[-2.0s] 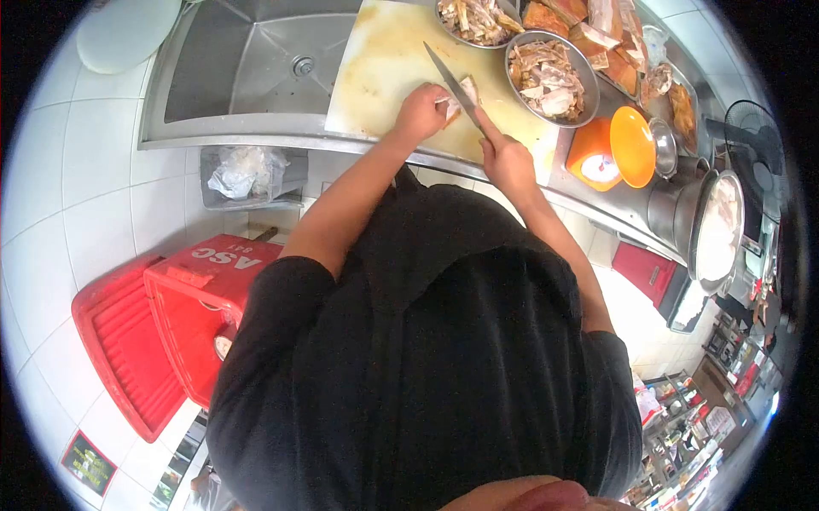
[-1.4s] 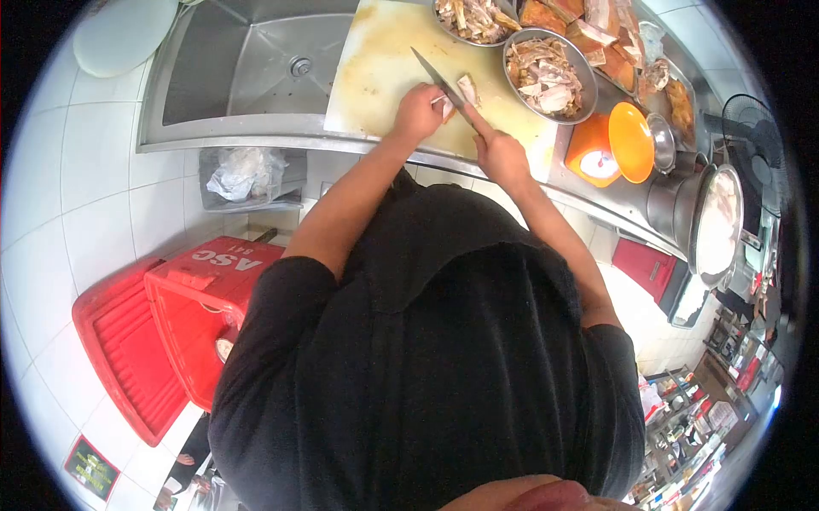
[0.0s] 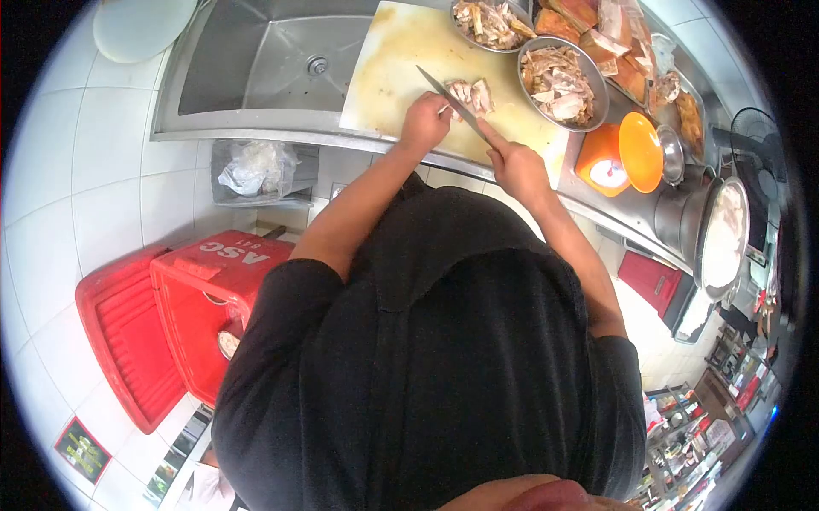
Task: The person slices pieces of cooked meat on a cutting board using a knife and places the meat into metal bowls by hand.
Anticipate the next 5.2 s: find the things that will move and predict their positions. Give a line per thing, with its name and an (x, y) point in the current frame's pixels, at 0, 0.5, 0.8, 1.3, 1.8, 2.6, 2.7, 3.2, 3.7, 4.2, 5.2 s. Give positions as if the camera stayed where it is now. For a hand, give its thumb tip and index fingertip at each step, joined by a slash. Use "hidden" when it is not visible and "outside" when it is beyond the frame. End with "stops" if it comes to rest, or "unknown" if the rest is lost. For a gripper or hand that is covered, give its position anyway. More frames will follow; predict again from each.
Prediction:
large kitchen knife: (463, 112) (466, 101) (469, 92) (469, 69) (480, 104) (475, 135) (468, 134) (473, 91) (563, 121) (517, 126) (499, 110)
pale piece of cooked meat: (457, 100) (452, 97) (446, 92) (443, 95) (443, 95) (437, 87) (441, 88) (470, 39) hidden hidden hidden
strip of meat with golden skin: (484, 96) (484, 96) (484, 96) (484, 96) (479, 92) (486, 93) (486, 93) (486, 93) (486, 93) (489, 100) (480, 116)
left hand: (450, 110)/(448, 105) (446, 106)/(447, 100) (428, 104)/(429, 87) (410, 111)/(409, 94) (410, 107)/(409, 89) (437, 97)/(434, 73) (444, 98)/(441, 75) (476, 47)/(474, 31) outside (481, 94)/(493, 86) (468, 110)/(476, 105)
right hand: (493, 153)/(480, 119) (486, 132)/(481, 98) (490, 139)/(489, 102) (487, 130)/(492, 90) (488, 160)/(485, 126) (477, 180)/(492, 153) (472, 176)/(486, 152) (476, 126)/(486, 99) (558, 174)/(572, 144) (530, 171)/(534, 140) (508, 157)/(517, 125)

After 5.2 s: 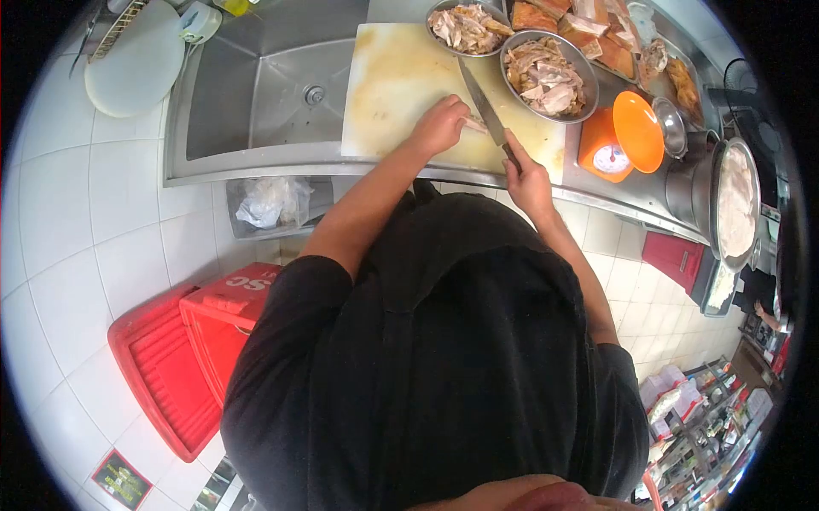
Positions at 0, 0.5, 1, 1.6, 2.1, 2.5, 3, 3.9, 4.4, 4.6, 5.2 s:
large kitchen knife: (489, 116) (493, 116) (482, 116) (467, 112) (458, 119) (466, 91) (457, 106) (488, 136) (485, 111) (510, 41) (520, 130)
strip of meat with golden skin: (473, 124) (473, 123) (468, 133) (462, 129) (457, 134) (458, 132) (458, 132) (460, 137) (471, 96) (487, 30) hidden
left hand: (461, 120)/(467, 114) (461, 121)/(465, 118) (452, 131)/(454, 128) (447, 131)/(445, 130) (441, 140)/(439, 138) (436, 139)/(435, 137) (435, 140)/(433, 137) (447, 145)/(450, 128) (457, 100)/(472, 88) (466, 31)/(484, 20) (409, 83)/(410, 65)
right hand: (506, 162)/(509, 129) (510, 164)/(512, 131) (505, 165)/(505, 131) (496, 153)/(489, 121) (485, 160)/(477, 125) (489, 151)/(486, 115) (484, 162)/(478, 127) (507, 175)/(507, 146) (505, 150)/(505, 120) (522, 80)/(527, 50) (540, 164)/(533, 128)

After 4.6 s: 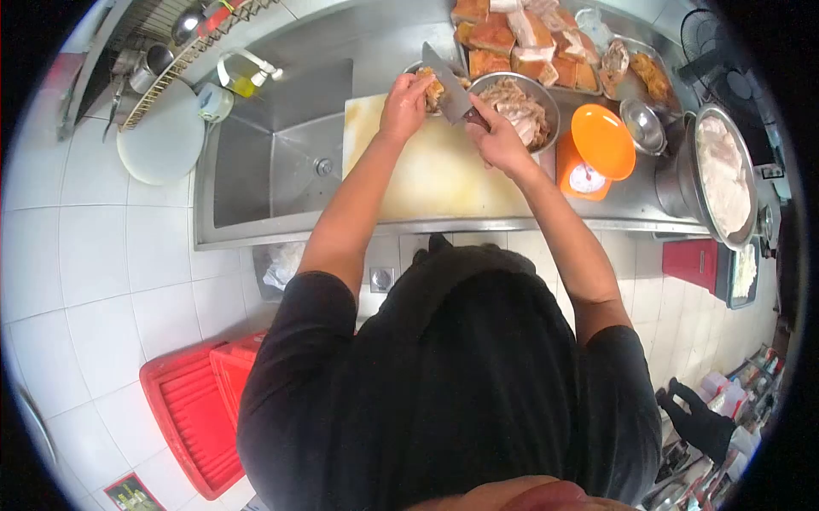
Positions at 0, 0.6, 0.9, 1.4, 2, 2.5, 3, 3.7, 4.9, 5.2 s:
large kitchen knife: (454, 95) (485, 172) (483, 175) (474, 168) (487, 177) (474, 168) (439, 179) (424, 169) (448, 192) (441, 165)
small pale chunk of meat: hidden hidden hidden hidden (456, 137) (417, 187) (432, 188) (430, 188) (428, 190) (424, 160)
left hand: (422, 94)/(434, 80) (388, 150)/(386, 134) (451, 136)/(450, 121) (497, 141)/(500, 127) (449, 144)/(448, 133) (420, 190)/(414, 192) (427, 196)/(426, 192) (424, 194)/(424, 192) (422, 195)/(424, 176) (416, 169)/(420, 145)
right hand: (471, 127)/(473, 98) (511, 200)/(496, 167) (511, 209)/(491, 179) (510, 204)/(490, 173) (511, 199)/(493, 166) (506, 197)/(491, 169) (472, 206)/(457, 180) (454, 202)/(439, 173) (470, 222)/(467, 194) (465, 194)/(460, 166)

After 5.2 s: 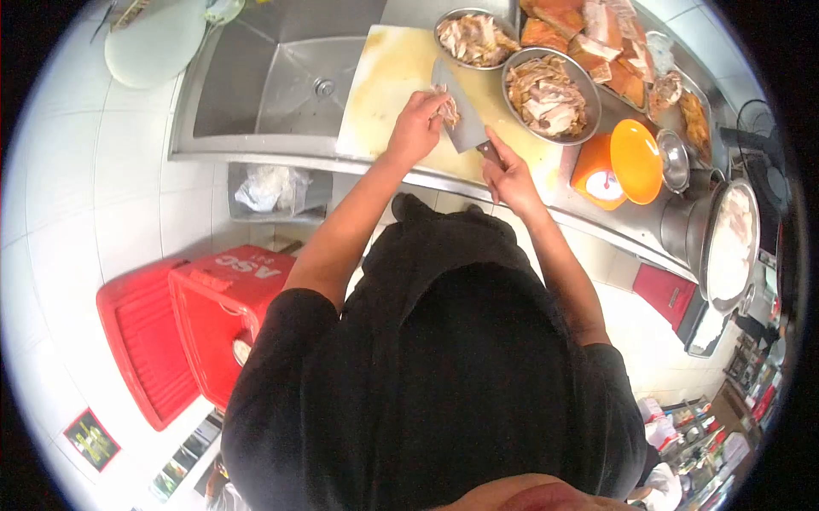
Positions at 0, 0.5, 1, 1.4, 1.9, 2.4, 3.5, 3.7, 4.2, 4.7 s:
large kitchen knife: (466, 123) (497, 43) (589, 94) (615, 132) (617, 151) (617, 148) (465, 89) (436, 92) (437, 115) (441, 101)
small pale chunk of meat: (448, 111) (484, 51) hidden hidden hidden hidden hidden hidden hidden hidden
left hand: (436, 117)/(448, 95) (466, 54)/(489, 32) (489, 57)/(503, 40) (548, 94)/(558, 84) (550, 82)/(555, 71) (551, 80)/(556, 66) (423, 119)/(421, 109) (424, 131)/(423, 125) (421, 128)/(423, 121) (418, 134)/(419, 129)
right hand: (484, 162)/(486, 130) (507, 80)/(509, 49) (578, 140)/(600, 114) (593, 181)/(619, 160) (594, 197)/(621, 178) (592, 195)/(621, 176) (488, 141)/(487, 107) (472, 144)/(465, 112) (469, 146)/(457, 120) (469, 155)/(461, 122)

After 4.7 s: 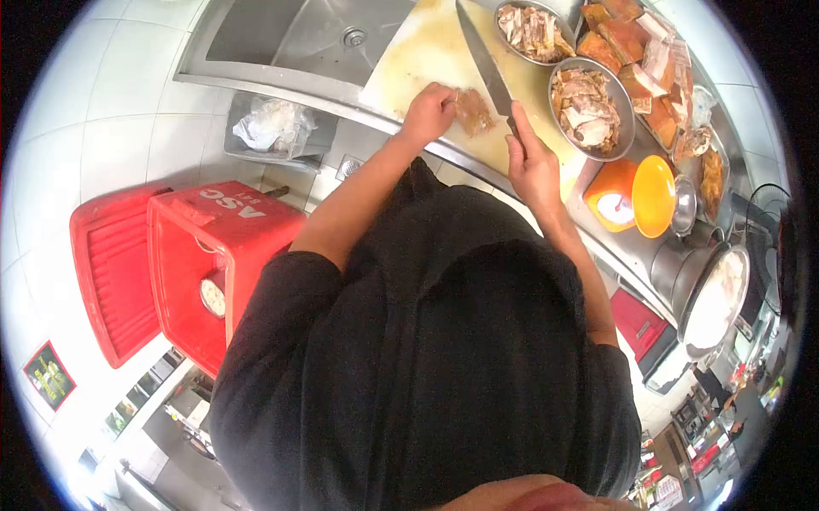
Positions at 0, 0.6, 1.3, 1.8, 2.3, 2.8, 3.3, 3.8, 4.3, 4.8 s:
large kitchen knife: (493, 79) (475, 97) (469, 99) (474, 85) (467, 110) (467, 89) (482, 101) (501, 105) (490, 94) (466, 101)
left hand: (452, 104)/(454, 100) (447, 110)/(451, 106) (450, 111)/(451, 107) (443, 108)/(444, 105) (441, 117)/(444, 107) (440, 116)/(444, 104) (441, 122)/(446, 109) (456, 116)/(466, 108) (448, 114)/(458, 100) (441, 120)/(449, 109)
right hand: (504, 140)/(507, 106) (497, 145)/(494, 112) (490, 152)/(486, 116) (490, 146)/(496, 108) (483, 151)/(485, 116) (483, 147)/(484, 112) (489, 148)/(499, 114) (521, 135)/(524, 115) (502, 147)/(507, 114) (486, 139)/(481, 110)

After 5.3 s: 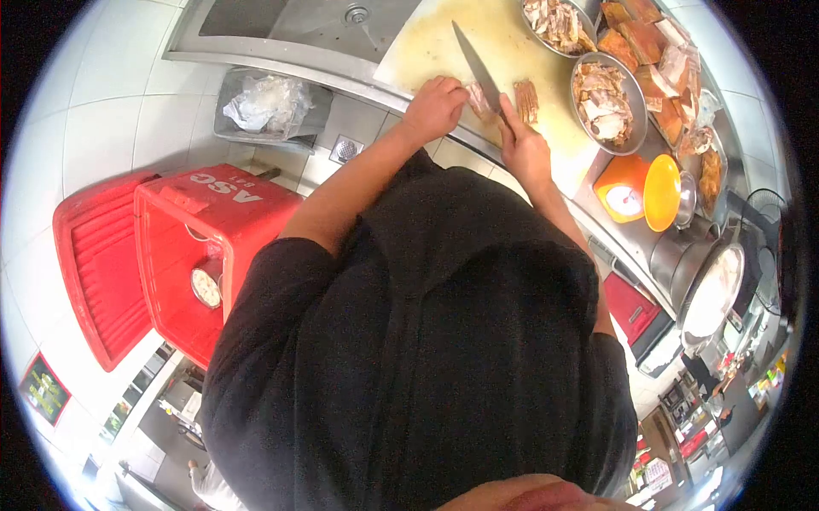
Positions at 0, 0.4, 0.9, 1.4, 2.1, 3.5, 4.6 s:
large kitchen knife: (486, 84) (473, 88) (534, 85) (552, 134) (536, 92) (573, 182) (559, 160)
flat brown slab of meat: (482, 102) (484, 95) (523, 95) (516, 98) (536, 59) hidden hidden
left hand: (459, 104)/(465, 96) (447, 100)/(453, 93) (440, 92)/(446, 80) (504, 99)/(507, 73) (547, 58)/(551, 45) (594, 100)/(613, 98) (603, 83)/(612, 70)
right hand: (505, 126)/(503, 95) (496, 131)/(495, 99) (540, 133)/(548, 103) (547, 173)/(563, 151) (528, 124)/(547, 99) (558, 216)/(563, 190) (560, 207)/(570, 178)

